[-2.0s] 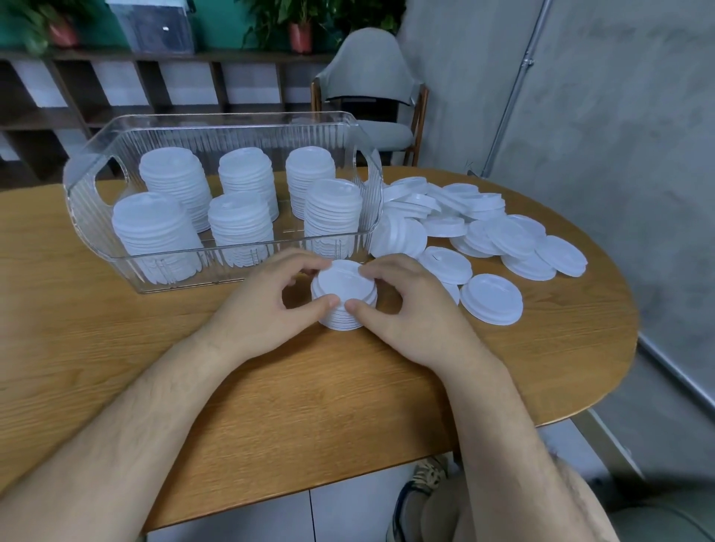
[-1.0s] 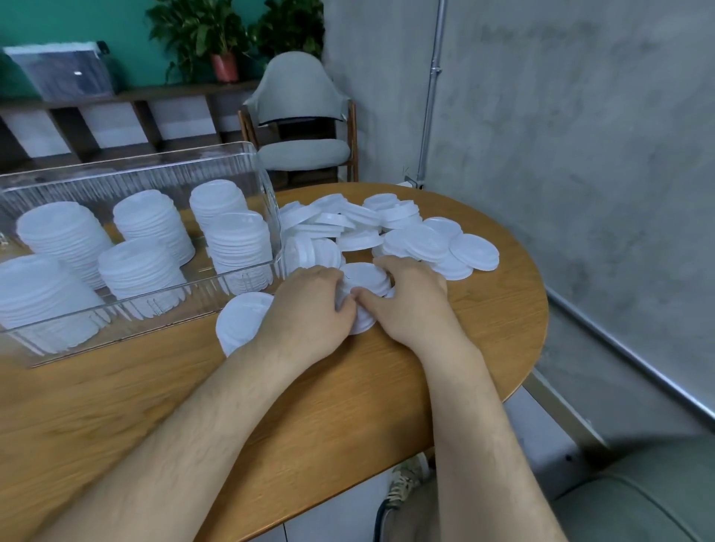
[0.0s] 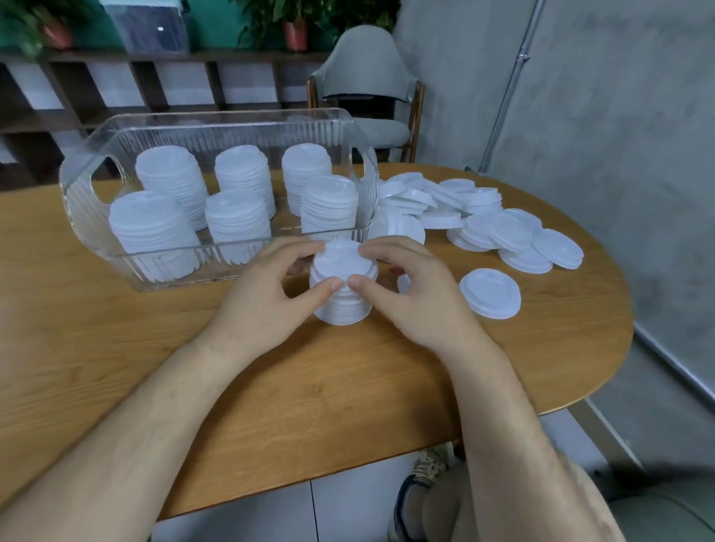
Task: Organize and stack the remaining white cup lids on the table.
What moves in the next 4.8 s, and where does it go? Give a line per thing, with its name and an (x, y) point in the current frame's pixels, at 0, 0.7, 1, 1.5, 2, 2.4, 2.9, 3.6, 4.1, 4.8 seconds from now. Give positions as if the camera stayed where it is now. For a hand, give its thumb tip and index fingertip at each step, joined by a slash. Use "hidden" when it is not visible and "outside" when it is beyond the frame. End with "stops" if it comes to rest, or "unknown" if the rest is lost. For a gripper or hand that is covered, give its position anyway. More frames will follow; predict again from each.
stack of white cup lids: (342, 304) (340, 302) (348, 288) (348, 288) (348, 288) (348, 288) (348, 288) (342, 291) (366, 286) (366, 286)
few nested white cup lids: (490, 293) (490, 293) (490, 293) (499, 292) (495, 281) (429, 261) (340, 268) (346, 270) hidden hidden
few nested white cup lids: (407, 284) (407, 284) (407, 284) (407, 284) (407, 284) (407, 284) (407, 284) (407, 284) (438, 283) (438, 282)
left hand: (339, 281)/(330, 244) (337, 293)/(332, 259) (357, 274)/(350, 239) (495, 300)/(483, 262) (499, 290)/(483, 255) (437, 273)/(415, 238) (339, 281)/(330, 251) (339, 286)/(331, 250) (430, 289)/(428, 258) (431, 289)/(411, 274)
right hand: (352, 280)/(359, 252) (348, 294)/(355, 266) (374, 280)/(375, 254) (495, 307)/(519, 262) (504, 297)/(511, 263) (445, 271)/(448, 239) (355, 287)/(359, 259) (357, 288)/(360, 262) (434, 292)/(442, 258) (441, 296)/(440, 268)

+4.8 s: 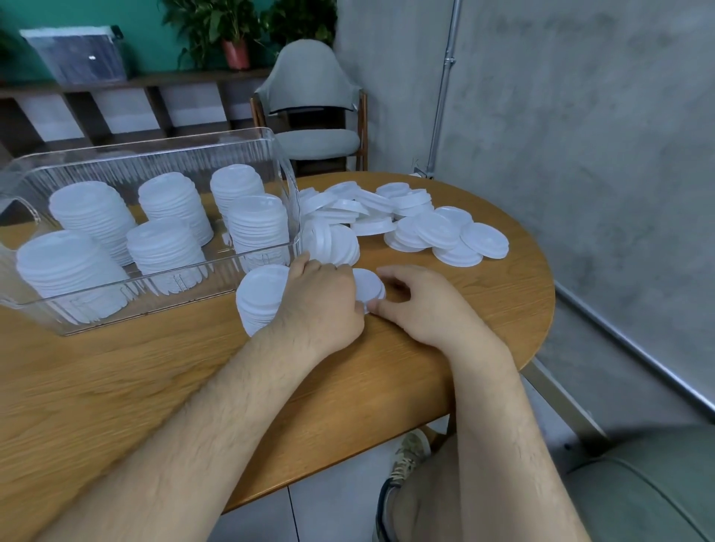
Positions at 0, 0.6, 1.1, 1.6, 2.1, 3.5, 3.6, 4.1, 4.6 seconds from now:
stack of white cup lids: (260, 300) (260, 300) (248, 309) (254, 304) (243, 309) (71, 177) (79, 182) (86, 182) (81, 178)
few nested white cup lids: (366, 288) (291, 259) (260, 281) hidden hidden hidden hidden hidden hidden
left hand: (362, 295)/(344, 283) (296, 273)/(273, 235) (262, 300)/(249, 271) (289, 337)/(257, 274) (276, 338)/(248, 283) (86, 194)/(28, 167) (88, 200)/(33, 178) (63, 191)/(32, 158) (98, 208)/(97, 172)
right hand: (371, 301)/(370, 273) (312, 274)/(315, 244) (281, 296)/(279, 275) (279, 307)/(271, 279) (268, 315)/(259, 290) (54, 165)/(52, 149) (60, 174)/(57, 157) (60, 173)/(51, 143) (114, 205)/(106, 180)

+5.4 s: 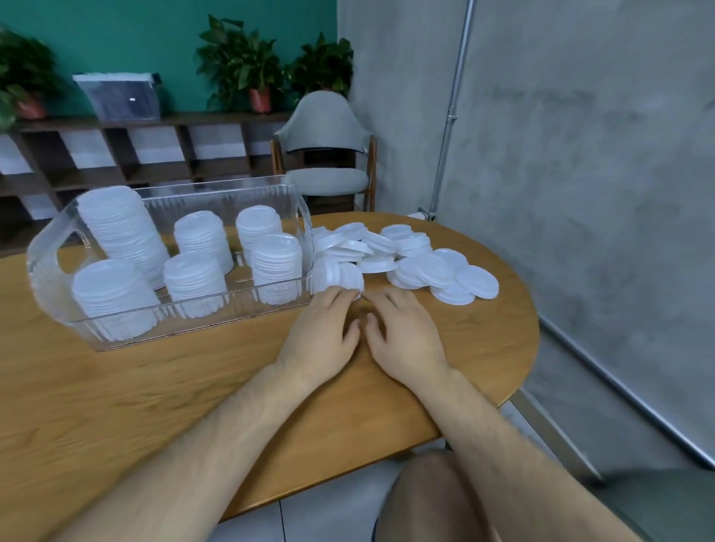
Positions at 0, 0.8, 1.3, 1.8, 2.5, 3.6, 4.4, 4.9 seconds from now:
stack of white cup lids: hidden hidden (415, 278) (390, 304) (387, 344) (338, 364) (329, 375) (327, 373)
few nested white cup lids: (478, 282) (473, 275) (453, 260) (429, 286) (438, 317) (438, 315) (320, 371) hidden
loose pile of white cup lids: (402, 255) (427, 263) (404, 270) (381, 285) (385, 296) (384, 285) stops
left hand: (355, 321)/(356, 291) (430, 252)/(433, 231) (441, 249)/(417, 244) (415, 272)/(404, 265) (418, 294)/(417, 283) (358, 389)/(349, 334) (317, 405)/(310, 336) (326, 388)/(322, 335)
right hand: (372, 319)/(364, 295) (459, 266)/(468, 256) (440, 256)/(441, 246) (411, 282)/(413, 271) (422, 314)/(430, 292) (421, 315)/(436, 295) (317, 390)/(327, 353) (342, 361)/(348, 339)

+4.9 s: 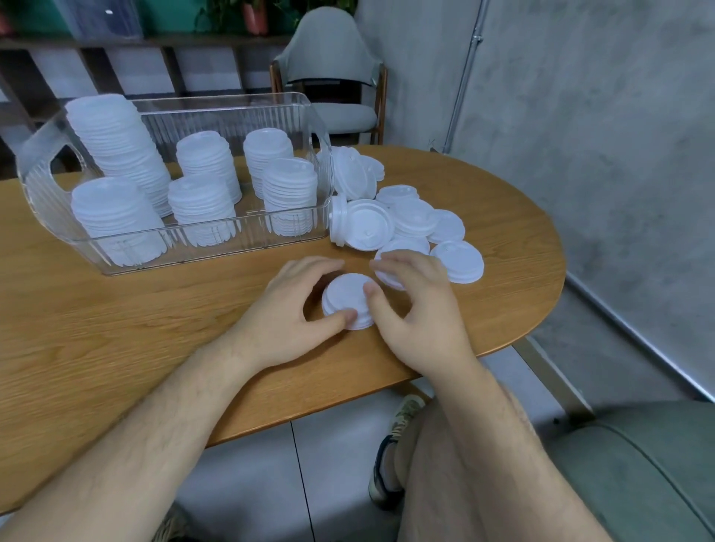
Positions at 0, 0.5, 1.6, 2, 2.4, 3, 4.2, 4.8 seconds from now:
stack of white cup lids: (351, 301) (367, 301) (353, 303) stops
few nested white cup lids: (400, 259) (404, 263) (352, 289) hidden hidden hidden hidden hidden
few nested white cup lids: (337, 220) (337, 220) (337, 220) (337, 220) (339, 215) (351, 246) (349, 288) (349, 288)
white cup lid: (368, 225) (368, 225) (368, 225) (368, 225) hidden hidden (365, 247) (359, 243)
left hand: (354, 312)/(345, 263) (395, 285)/(385, 253) (352, 319)/(341, 264) (339, 257)/(334, 225) (329, 230)/(334, 215) (355, 267)/(341, 220) (345, 247)/(341, 232) (325, 233)/(338, 224)
right hand: (370, 286)/(373, 267) (401, 280)/(420, 245) (357, 311)/(364, 277) (354, 245)/(359, 227) (343, 217)/(346, 197) (378, 249)/(374, 223) (396, 258)/(401, 271) (393, 249)/(386, 236)

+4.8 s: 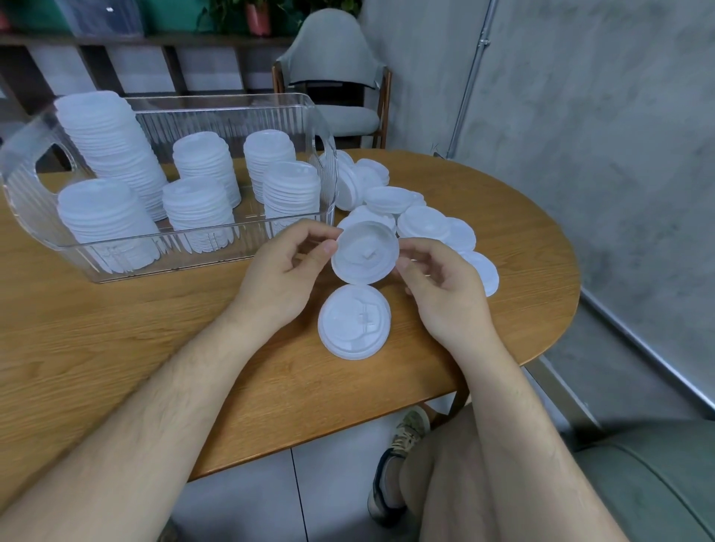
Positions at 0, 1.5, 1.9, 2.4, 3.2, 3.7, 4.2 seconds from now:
stack of white cup lids: (354, 322) (358, 305) (361, 306) (360, 314) (360, 314) (359, 307) (372, 312)
white cup lid: (365, 253) (360, 292) (362, 293) hidden hidden hidden hidden
few nested white cup lids: (360, 219) (360, 219) (360, 219) (364, 223) (359, 263) (354, 281) hidden
left hand: (330, 242)/(344, 233) (353, 324)/(347, 269) (353, 295)/(349, 255) (332, 225)/(348, 251) (354, 289)/(357, 246) (346, 314)/(358, 272) (389, 255)/(388, 227)
right hand: (402, 260)/(394, 246) (370, 313)/(377, 274) (382, 279)/(387, 247) (363, 253)/(376, 211) (371, 295)/(378, 257) (369, 313)/(368, 276) (420, 232)/(430, 216)

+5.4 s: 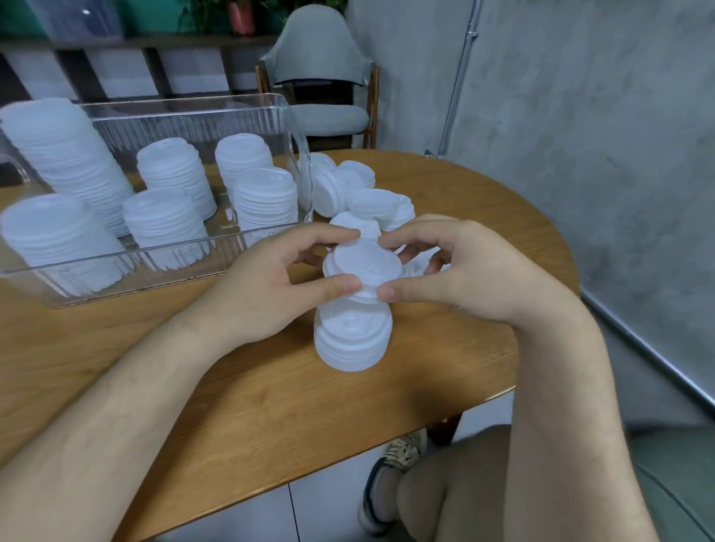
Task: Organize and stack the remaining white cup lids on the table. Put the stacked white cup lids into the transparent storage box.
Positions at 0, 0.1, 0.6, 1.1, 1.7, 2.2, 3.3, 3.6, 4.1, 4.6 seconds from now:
stack of white cup lids: (352, 334) (352, 334) (350, 333) (351, 338) (351, 338) (351, 338) (314, 313) (275, 324) (119, 89) (154, 118)
few nested white cup lids: (363, 268) (362, 277) (354, 306) hidden hidden hidden hidden hidden hidden hidden
few nested white cup lids: (392, 271) (392, 271) (392, 271) (381, 273) (384, 266) (363, 277) (312, 297) hidden hidden hidden
left hand: (358, 283)/(362, 235) (360, 295)/(358, 243) (342, 326)/(352, 275) (332, 254)/(350, 249) (340, 252)/(366, 253) (348, 296)/(353, 249) (330, 364)/(300, 254) (300, 368)/(259, 272) (161, 139)/(101, 71) (187, 146)/(143, 115)
right hand: (381, 295)/(378, 248) (381, 305)/(374, 248) (368, 332)/(360, 280) (394, 283)/(389, 245) (372, 281)/(387, 241) (371, 297)/(369, 251) (338, 326)/(323, 292) (298, 349)/(282, 304) (145, 129)/(121, 62) (172, 141)/(148, 100)

